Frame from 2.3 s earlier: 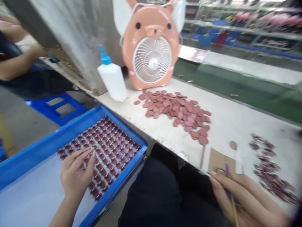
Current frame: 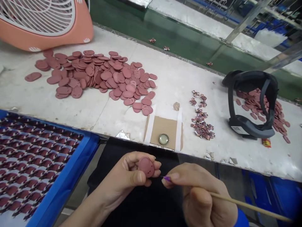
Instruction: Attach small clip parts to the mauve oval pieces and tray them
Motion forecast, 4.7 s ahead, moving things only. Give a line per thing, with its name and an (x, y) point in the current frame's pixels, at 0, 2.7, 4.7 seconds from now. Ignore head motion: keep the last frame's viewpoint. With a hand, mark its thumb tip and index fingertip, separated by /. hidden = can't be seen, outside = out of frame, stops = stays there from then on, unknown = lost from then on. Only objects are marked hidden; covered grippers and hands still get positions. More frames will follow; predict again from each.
wooden glue applicator with purple tip: (229, 199) (222, 187) (209, 87)
mauve oval piece: (146, 168) (144, 164) (113, 149)
left hand: (148, 176)/(151, 159) (150, 173)/(149, 155) (114, 155)/(122, 139)
right hand: (197, 197)/(174, 181) (185, 176)/(166, 169) (160, 63)/(160, 69)

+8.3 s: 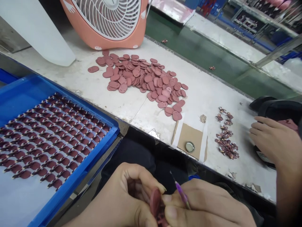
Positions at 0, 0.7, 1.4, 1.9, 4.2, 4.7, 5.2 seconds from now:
wooden glue applicator with purple tip: (188, 207) (209, 224) (229, 219) (212, 221) (186, 175) (205, 190) (217, 187)
mauve oval piece: (155, 202) (160, 183) (159, 176) (160, 191) (10, 192) (9, 197) (9, 197)
small maroon and white clip part: (162, 216) (172, 200) (169, 185) (178, 214) hidden (1, 200) (1, 200)
left hand: outside/(156, 195) (168, 198)/(164, 185) (160, 185)/(162, 174) (168, 218)/(169, 183) (20, 176)/(21, 173) (170, 111)/(170, 107) (174, 130)/(171, 133)
right hand: (250, 132)/(256, 139) (172, 197)/(169, 197) (185, 184)/(187, 166) (183, 198)/(179, 191) (175, 156)/(174, 158) (194, 164)/(195, 164) (195, 149)/(195, 143)

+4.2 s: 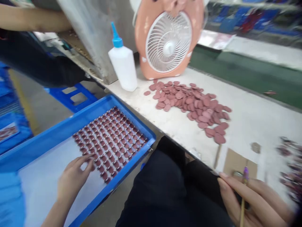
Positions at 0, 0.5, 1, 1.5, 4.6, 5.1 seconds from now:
wooden glue applicator with purple tip: (243, 205) outside outside outside outside outside
mauve oval piece: hidden hidden (227, 158) (236, 224) (245, 193) (237, 190)
left hand: (96, 158)/(95, 155) (215, 131)/(215, 127) (226, 151)/(221, 154) (240, 220)/(236, 223) (252, 201)/(250, 186) (243, 195)/(240, 183)
right hand: (225, 180)/(227, 181) (253, 196)/(256, 196) (256, 178)/(255, 171) (254, 213)/(252, 194) outside/(279, 218) outside/(273, 195)

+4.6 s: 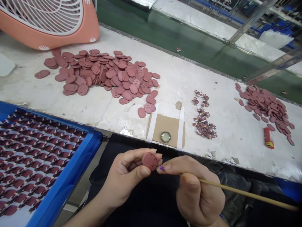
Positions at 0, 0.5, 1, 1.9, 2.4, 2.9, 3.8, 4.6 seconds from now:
wooden glue applicator with purple tip: (229, 189) (239, 156) (241, 176) hidden hidden (240, 54) (185, 197) (184, 195)
mauve oval piece: (150, 161) (148, 160) (150, 161) (141, 155) hidden hidden (131, 177) (133, 169)
small maroon and white clip part: (178, 50) (178, 50) (178, 50) (178, 50) (213, 54) (202, 43) (136, 173) (137, 171)
left hand: (154, 166)/(155, 152) (151, 162)/(152, 151) (153, 164)/(153, 151) (143, 156)/(143, 147) unknown
right hand: (183, 176)/(166, 172) (191, 145)/(176, 147) (200, 163)/(177, 161) (239, 101)/(216, 99) (217, 37)/(221, 35) (199, 47)/(198, 47) (141, 178)/(133, 174) (143, 176)/(136, 174)

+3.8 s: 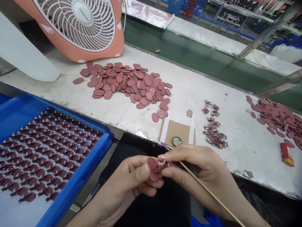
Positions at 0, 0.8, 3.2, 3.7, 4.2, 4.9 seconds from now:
wooden glue applicator with purple tip: (204, 187) (202, 187) hidden hidden (195, 194) (150, 190)
mauve oval piece: (152, 169) (153, 164) hidden (149, 168) (147, 163) (138, 142)
small maroon and white clip part: (161, 163) (159, 163) hidden (156, 178) (153, 164) (135, 153)

